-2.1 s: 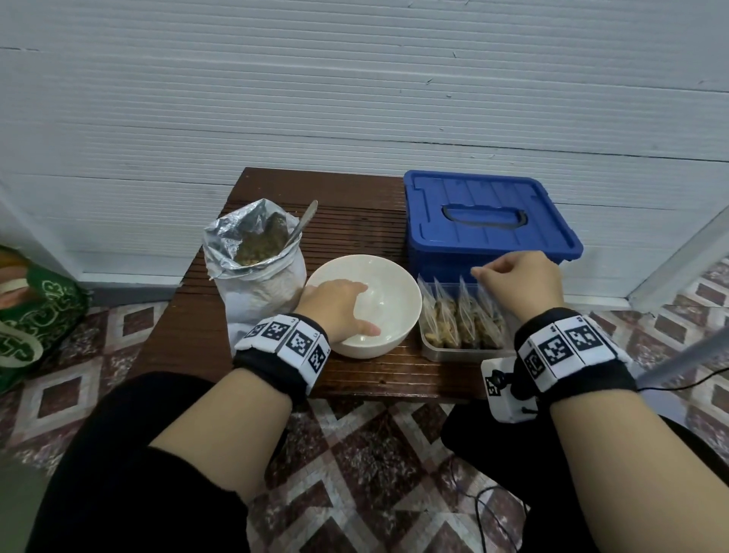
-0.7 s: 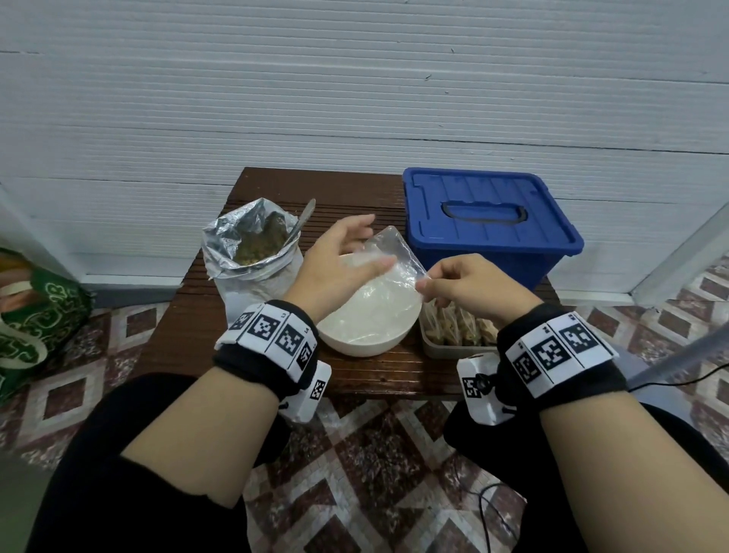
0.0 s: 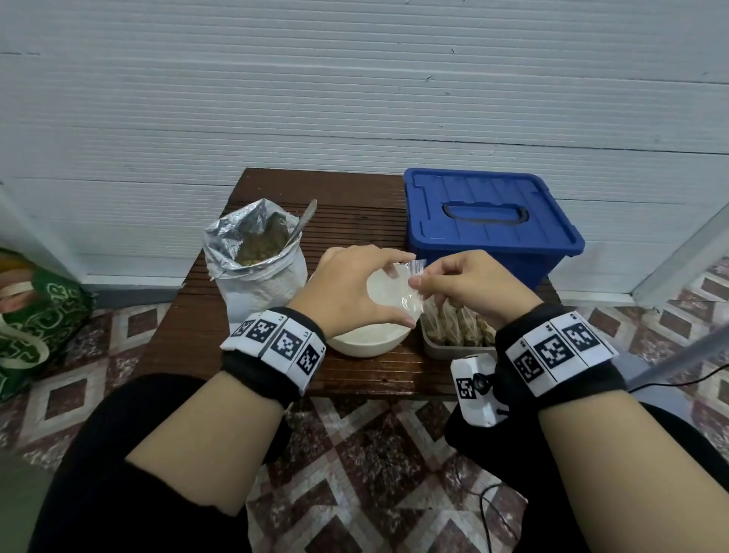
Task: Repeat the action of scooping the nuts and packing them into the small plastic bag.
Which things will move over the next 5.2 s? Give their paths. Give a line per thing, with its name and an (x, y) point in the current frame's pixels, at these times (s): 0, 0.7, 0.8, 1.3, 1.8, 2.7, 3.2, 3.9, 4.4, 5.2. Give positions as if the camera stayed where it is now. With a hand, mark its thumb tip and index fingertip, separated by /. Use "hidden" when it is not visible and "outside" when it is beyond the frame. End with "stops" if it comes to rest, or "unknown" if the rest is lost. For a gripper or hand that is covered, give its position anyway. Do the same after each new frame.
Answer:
metal spoon: (300, 226) (300, 226) (300, 226) (300, 226) (276, 227) (311, 192) (294, 190) (287, 140) (269, 222) (306, 213)
small clear zip bag: (394, 287) (382, 273) (378, 264) (219, 186) (210, 225) (218, 225) (237, 227) (211, 205) (217, 211) (214, 213)
left hand: (420, 326)/(416, 259) (409, 290)/(399, 261) (405, 279)/(395, 252) (257, 178)/(230, 167) (239, 218)/(221, 212) (243, 240)/(220, 211) (264, 242)/(243, 212) (239, 208)/(218, 203) (244, 215)/(225, 210) (239, 221)/(222, 211)
right hand: (407, 282)/(413, 293) (426, 239)/(414, 261) (428, 237)/(415, 257) (323, 199)/(330, 206) (278, 199)/(280, 212) (364, 135)/(341, 155) (336, 134)/(316, 158) (349, 79)/(321, 96) (265, 204)/(267, 213) (349, 154)/(329, 173)

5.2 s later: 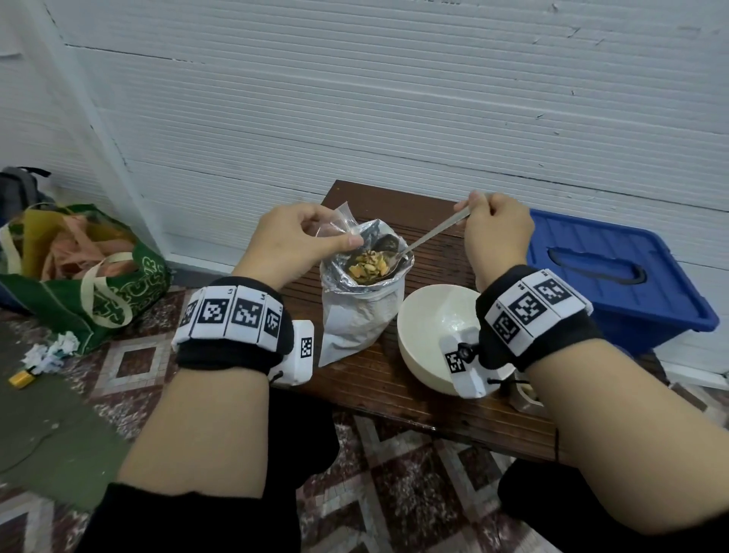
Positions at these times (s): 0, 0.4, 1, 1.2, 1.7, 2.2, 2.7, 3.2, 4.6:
metal spoon: (419, 242) (432, 211) (408, 189) (418, 171) (407, 223) (392, 244) (417, 246) (435, 208) (449, 179)
small clear zip bag: (335, 228) (345, 242) (352, 235) (353, 225) (332, 230) (334, 231) (331, 229) (341, 238) (342, 222)
left hand: (364, 241)/(348, 229) (377, 259)/(356, 235) (384, 248)/(359, 227) (378, 242)/(353, 226) (374, 234)/(349, 227) (374, 238)/(349, 232) (370, 233)/(346, 224) (372, 257)/(352, 233) (369, 229)/(350, 222)
right hand: (479, 192)/(453, 207) (503, 158)/(476, 176) (456, 134)/(431, 156) (474, 115)/(448, 136) (435, 176)/(418, 190) (402, 222)/(394, 242) (471, 206)/(446, 222) (506, 154)/(475, 172) (525, 133)/(494, 148)

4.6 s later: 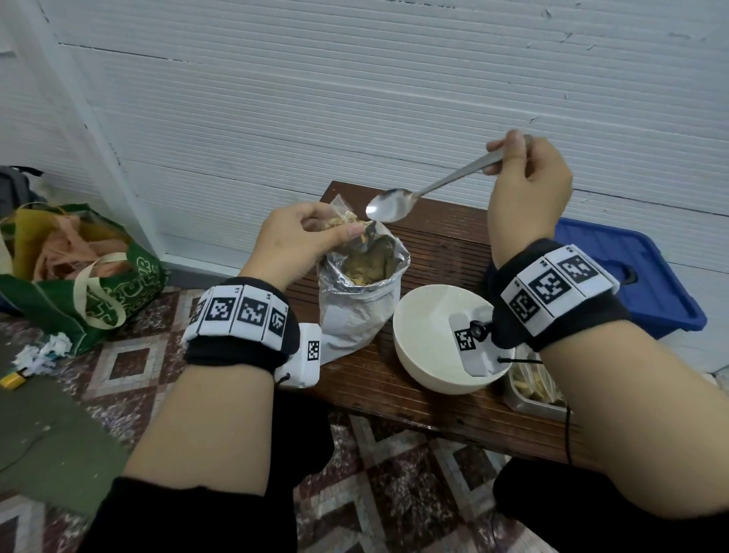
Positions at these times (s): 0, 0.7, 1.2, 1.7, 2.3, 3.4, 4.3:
metal spoon: (444, 180) (415, 251) stops
small clear zip bag: (338, 222) (399, 213) (497, 283) (528, 321) (528, 330) (616, 375) hidden
left hand: (365, 229)/(346, 222) (421, 219)/(414, 201) (509, 291)/(512, 272) (520, 353)/(516, 287) (522, 348)/(525, 313) (476, 316)/(467, 305) (457, 375)/(457, 338)
right hand: (519, 135)/(488, 149) (444, 214)/(431, 235) (544, 249)/(518, 278) (532, 289)/(525, 301) (526, 303)/(538, 315) (602, 349)/(612, 364) (578, 308)/(587, 315)

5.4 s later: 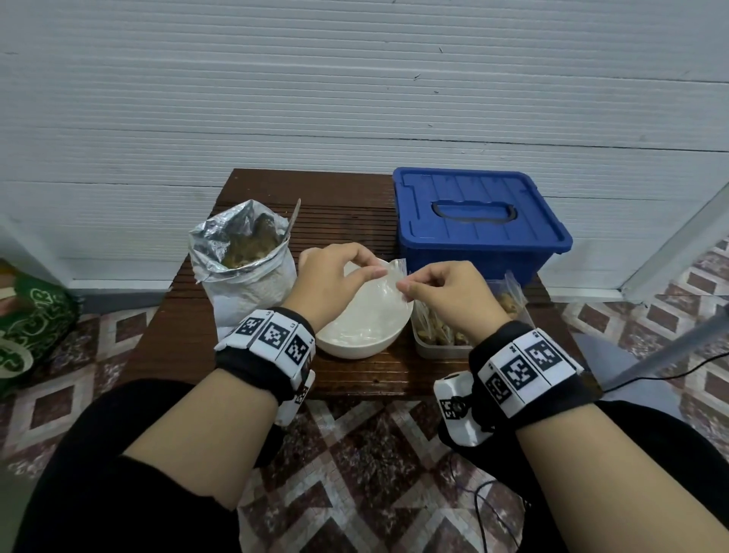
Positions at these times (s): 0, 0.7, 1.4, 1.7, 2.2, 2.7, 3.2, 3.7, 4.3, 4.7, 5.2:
metal spoon: (290, 223) (290, 223) (290, 223) (290, 223) (284, 225) (278, 227) (277, 241) (297, 198) (283, 186) (260, 150) (262, 210)
small clear zip bag: (384, 287) (384, 283) (379, 278) (384, 276) (282, 199) (189, 211) (192, 217) (179, 220) (193, 217) (202, 203) (185, 203)
left hand: (385, 267)/(379, 273) (415, 309)/(401, 262) (416, 305)/(399, 266) (408, 304)/(399, 260) (325, 212)/(300, 181) (235, 221)/(220, 208) (242, 230)/(224, 210) (227, 243)/(211, 207) (253, 235)/(237, 218) (248, 214)/(228, 206) (232, 215)/(207, 206)
right hand: (398, 285)/(400, 297) (405, 265)/(397, 284) (404, 275)/(400, 281) (409, 271)/(403, 278) (363, 213)/(356, 229) (283, 197)/(279, 206) (289, 210)/(278, 226) (346, 152)/(327, 169) (321, 136)/(303, 154) (293, 100)/(274, 110) (265, 176)/(258, 181)

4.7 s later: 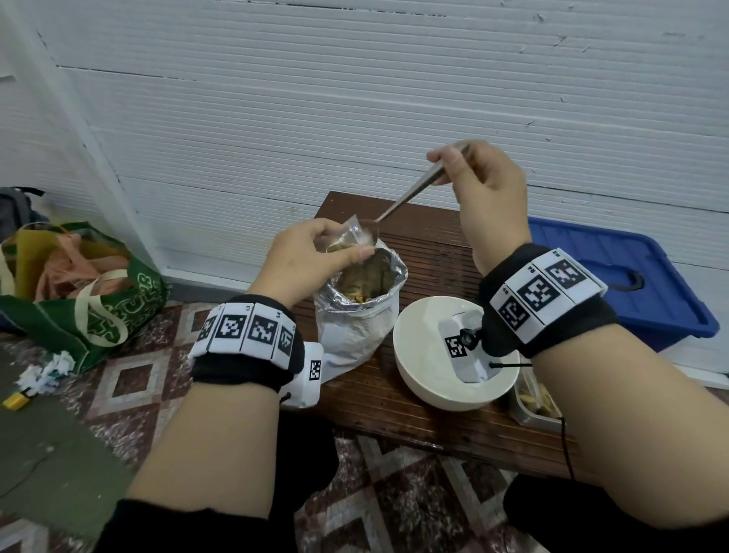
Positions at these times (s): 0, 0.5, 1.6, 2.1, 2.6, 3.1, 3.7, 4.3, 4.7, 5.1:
metal spoon: (407, 196) (391, 249) (431, 226) (404, 211) (411, 228) (399, 267) (429, 234) (407, 219) (420, 184) (416, 235)
small clear zip bag: (346, 239) (335, 239) (334, 248) (353, 252) (327, 238) (331, 243) (329, 247) (349, 255) (337, 239) (334, 224)
left hand: (379, 253)/(358, 241) (364, 251)/(345, 241) (364, 268)/(349, 246) (389, 275)/(365, 252) (358, 249)/(341, 242) (363, 257)/(347, 246) (359, 261)/(341, 243) (386, 276)/(363, 253) (375, 251)/(352, 241) (363, 229)/(346, 220)
right hand: (449, 154)/(433, 162) (402, 219)/(392, 222) (493, 193)/(473, 208) (443, 169)/(423, 183) (453, 183)/(438, 190) (413, 242)/(400, 258) (495, 194)/(473, 208) (452, 175)/(434, 190) (476, 136)/(454, 144) (467, 196)/(454, 216)

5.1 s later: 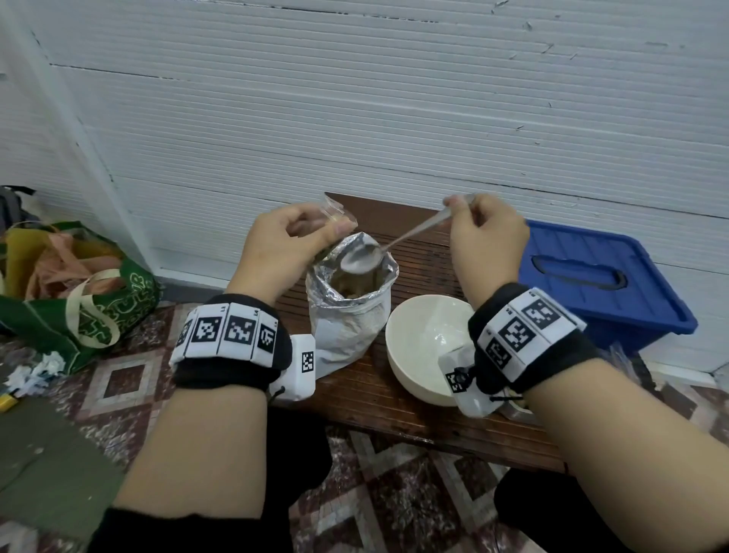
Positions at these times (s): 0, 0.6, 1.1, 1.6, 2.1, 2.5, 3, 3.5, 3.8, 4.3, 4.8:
metal spoon: (408, 234) (401, 263) stops
small clear zip bag: (328, 221) (384, 234) (511, 308) (529, 331) (587, 333) (647, 380) (629, 391) (629, 410) (629, 410) hidden hidden
left hand: (356, 226)/(340, 218) (410, 221)/(407, 214) (520, 314)/(521, 270) (515, 361)/(515, 331) (516, 340)/(503, 314) (496, 336)/(492, 323) (492, 337)/(488, 325) (473, 346)/(462, 320) (472, 376)/(460, 336) (452, 381)/(454, 349) (448, 366)/(446, 336)
right hand: (457, 196)/(445, 216) (445, 218)/(428, 240) (532, 280)/(521, 304) (526, 291)/(517, 317) (583, 306)/(590, 328) (653, 344)/(658, 367) (621, 384)/(642, 400) (593, 372)/(622, 386) (576, 355)/(597, 368) (557, 343)/(576, 355) (556, 340)/(574, 352)

